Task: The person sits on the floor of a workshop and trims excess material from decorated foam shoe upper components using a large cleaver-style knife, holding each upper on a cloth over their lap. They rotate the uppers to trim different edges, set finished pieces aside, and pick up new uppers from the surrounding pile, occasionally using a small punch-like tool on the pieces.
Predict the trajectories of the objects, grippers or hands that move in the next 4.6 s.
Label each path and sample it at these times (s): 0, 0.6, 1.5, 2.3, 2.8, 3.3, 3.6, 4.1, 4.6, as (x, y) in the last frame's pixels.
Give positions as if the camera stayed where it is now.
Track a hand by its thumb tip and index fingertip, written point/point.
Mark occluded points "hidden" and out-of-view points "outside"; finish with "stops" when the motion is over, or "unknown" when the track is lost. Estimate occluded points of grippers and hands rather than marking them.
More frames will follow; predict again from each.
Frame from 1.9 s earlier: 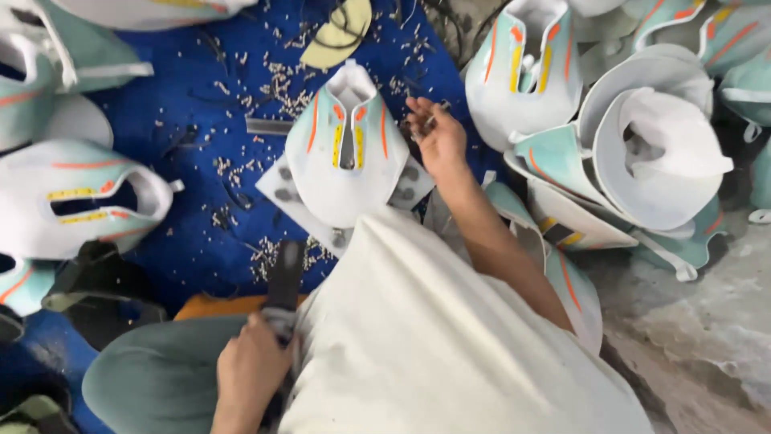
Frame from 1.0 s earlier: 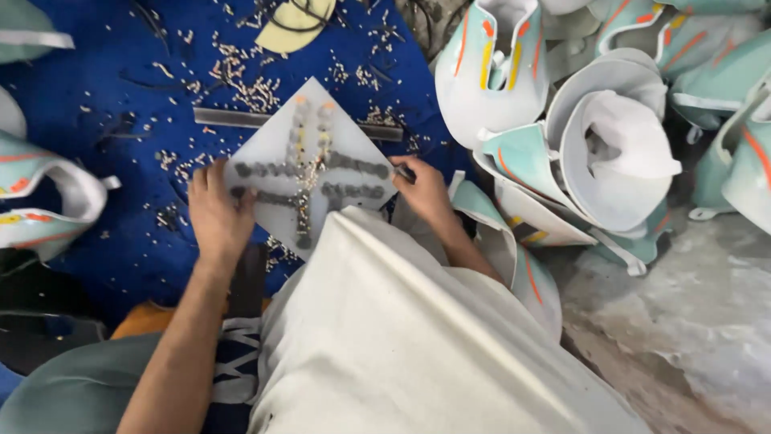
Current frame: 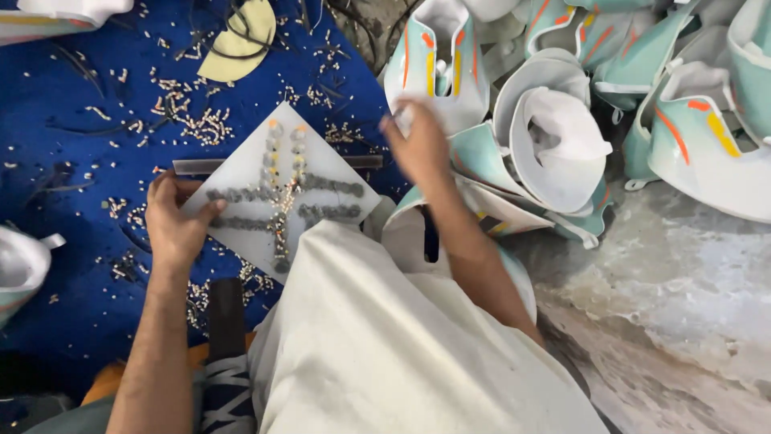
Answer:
white and teal shoe upper: (438, 66) (306, 136) (301, 111) (287, 174) stops
flat metal blade with wrapped handle: (227, 347) (227, 347) (227, 347) (247, 330) (220, 319) (226, 330) (232, 247) (285, 219) (234, 273)
small metal hole punch: (400, 117) (347, 94) hidden (325, 142) (298, 153) (296, 189) (311, 135) (303, 144) (296, 154)
white square cutting board: (284, 193) (290, 214) stops
left hand: (224, 205)/(198, 190) (298, 227)/(312, 214) (252, 140)/(264, 114) (262, 342)/(226, 307) (251, 342)/(187, 309) (286, 287)/(241, 270) (275, 293)/(246, 283) (289, 276)/(264, 271) (308, 266)/(263, 255)
right hand: (383, 122)/(399, 103) (327, 108)/(333, 90) (346, 103)/(329, 78) (316, 150)/(311, 141) (292, 169)/(294, 164) (291, 193)/(277, 181) (311, 128)/(305, 141) (289, 181)/(278, 165) (290, 150)/(287, 153)

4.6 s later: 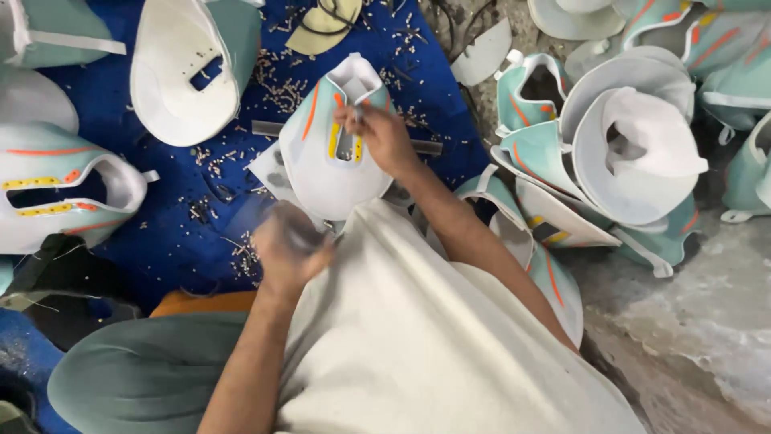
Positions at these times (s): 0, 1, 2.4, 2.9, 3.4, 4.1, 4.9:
flat metal blade with wrapped handle: (279, 229) (197, 337) (146, 403) (240, 182) (282, 174) (152, 322) (299, 157)
small metal hole punch: (357, 123) (368, 78) (335, 112) (346, 104) (356, 91) (343, 80) (356, 83)
left hand: (350, 236)/(310, 218) (330, 272)/(290, 243) (272, 328)/(237, 310) (299, 259)/(269, 242) (314, 242)/(286, 221) (316, 256)/(266, 212) (320, 211)/(294, 192)
right hand: (352, 118)/(349, 121) (363, 70)/(359, 77) (325, 114)/(321, 117) (341, 104)/(339, 111) (350, 90)/(340, 93) (338, 76)/(329, 79) (333, 87)/(332, 74)

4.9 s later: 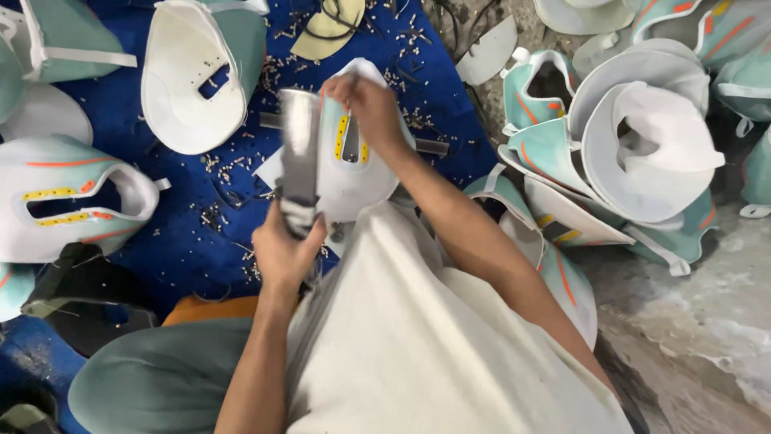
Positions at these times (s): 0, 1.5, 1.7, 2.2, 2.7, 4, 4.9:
white and teal shoe upper: (201, 72) (220, 58) (215, 59) hidden hidden hidden hidden
white and teal shoe upper: (352, 142) (353, 90) (342, 86) hidden hidden hidden hidden
white and teal shoe upper: (537, 90) (537, 90) (537, 90) (567, 63) (343, 105) (353, 142) (353, 139)
flat metal blade with wrapped handle: (299, 163) (285, 287) (285, 287) (285, 287) (285, 287) (285, 287) (249, 276)
small metal hole punch: (353, 90) (437, 99) (431, 112) hidden hidden hidden (348, 135)
left hand: (321, 215)/(296, 198) (336, 131)/(280, 87) (320, 113)/(275, 69) (241, 178)/(215, 151) (271, 191)/(286, 170) (334, 237)/(350, 200) (277, 312)/(234, 261)
right hand: (331, 95)/(330, 82) (419, 94)/(421, 78) (414, 111)/(409, 103) (513, 70)/(541, 50) (457, 141)/(463, 135) (405, 175)/(385, 142) (352, 143)/(346, 148)

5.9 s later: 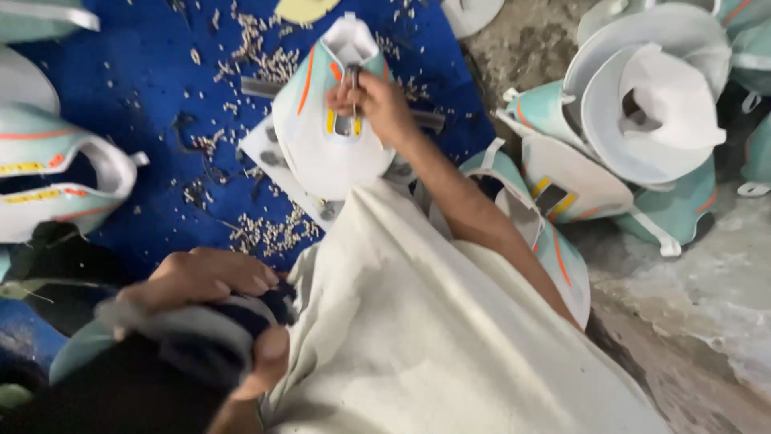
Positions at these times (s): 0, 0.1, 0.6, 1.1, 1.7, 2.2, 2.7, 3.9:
flat metal blade with wrapped handle: (151, 380) (207, 347) (138, 323) (204, 207) (136, 257) (191, 103) (289, 143) (307, 155)
small metal hole punch: (353, 90) (348, 98) (360, 65) (362, 54) (364, 47) (376, 35) (419, 33) hidden
left hand: (293, 293)/(233, 249) (308, 243)/(272, 225) (302, 239)/(270, 217) (301, 230)/(266, 216) (292, 224)/(258, 200) (297, 198)/(264, 186) (321, 207)/(294, 194) (312, 215)/(286, 209)
right hand: (348, 89)/(345, 97) (348, 96)/(345, 105) (354, 60)/(347, 67) (357, 52)/(349, 59) (360, 36)/(355, 40) (379, 21)/(368, 31) (421, 22)/(403, 30) (325, 117)/(314, 104)

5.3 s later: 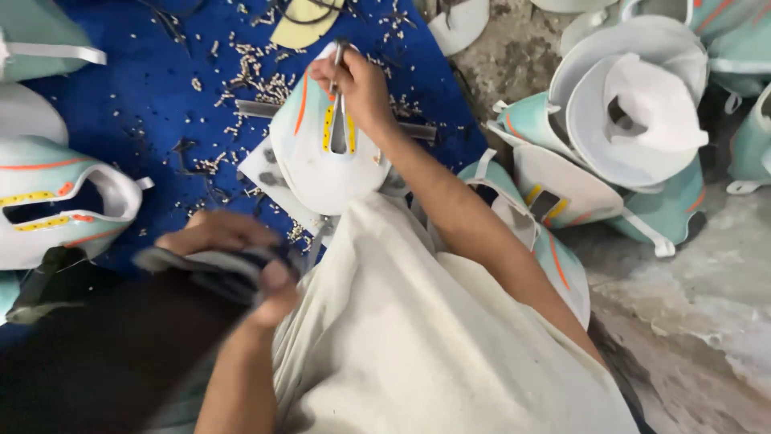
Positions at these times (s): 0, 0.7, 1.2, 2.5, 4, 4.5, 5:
white and teal shoe upper: (634, 118) (634, 118) (634, 118) (333, 163) (338, 142) (333, 135) (333, 135)
flat metal blade with wrapped handle: (139, 338) (255, 152) (274, 258) (279, 252) (279, 252) (274, 270) (153, 250)
small metal hole punch: (336, 69) (327, 64) (420, 88) (423, 165) hidden (349, 117) (340, 135)
left hand: (299, 247)/(242, 233) (310, 191)/(283, 172) (291, 292)/(247, 288) (379, 231)/(376, 179) (329, 230)/(344, 198) (289, 317)/(258, 269) (269, 336)/(143, 285)
right hand: (324, 63)/(320, 68) (321, 69)/(320, 66) (435, 75)/(413, 75) (406, 185)/(409, 157) (390, 170)/(377, 146) (341, 126)/(339, 124) (337, 142)/(321, 130)

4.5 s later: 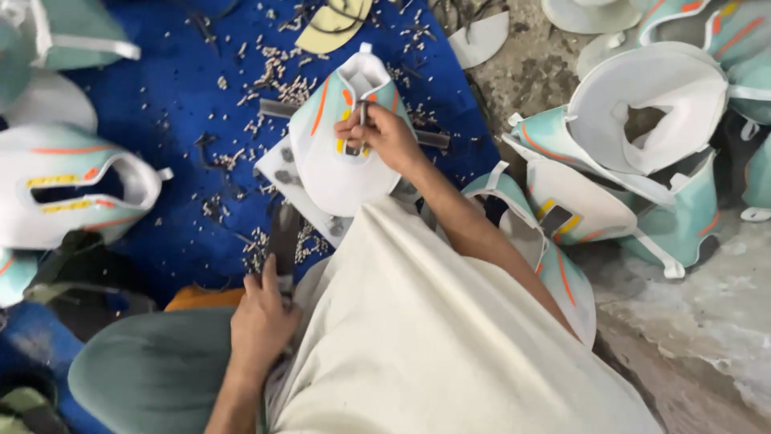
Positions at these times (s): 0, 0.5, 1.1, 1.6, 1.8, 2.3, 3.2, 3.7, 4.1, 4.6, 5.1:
flat metal blade with wrapped handle: (282, 259) (189, 204) (253, 179) (310, 171) (166, 297) (172, 235) (328, 147) (312, 181) (253, 169) (302, 183) (265, 217)
small metal hole punch: (363, 117) (354, 133) (363, 106) (372, 98) (363, 90) (368, 79) (393, 67) (370, 87) (352, 99) (343, 115) (334, 129)
left hand: (291, 310)/(264, 261) (277, 317)/(160, 256) (312, 258)/(276, 242) (326, 238)/(300, 222) (313, 259)/(274, 231) (312, 244)/(276, 221) (335, 218)/(306, 199) (341, 199)/(312, 174) (305, 247)/(266, 235) (317, 244)/(288, 225) (315, 234)/(286, 214)
right hand: (355, 125)/(353, 123) (350, 140)/(336, 127) (361, 97)/(359, 102) (366, 90)/(359, 97) (355, 87)/(352, 93) (362, 73)/(357, 77) (383, 64)/(374, 67) (368, 85)/(362, 79) (349, 94)/(345, 95) (333, 146)/(326, 137) (330, 128)/(323, 121)

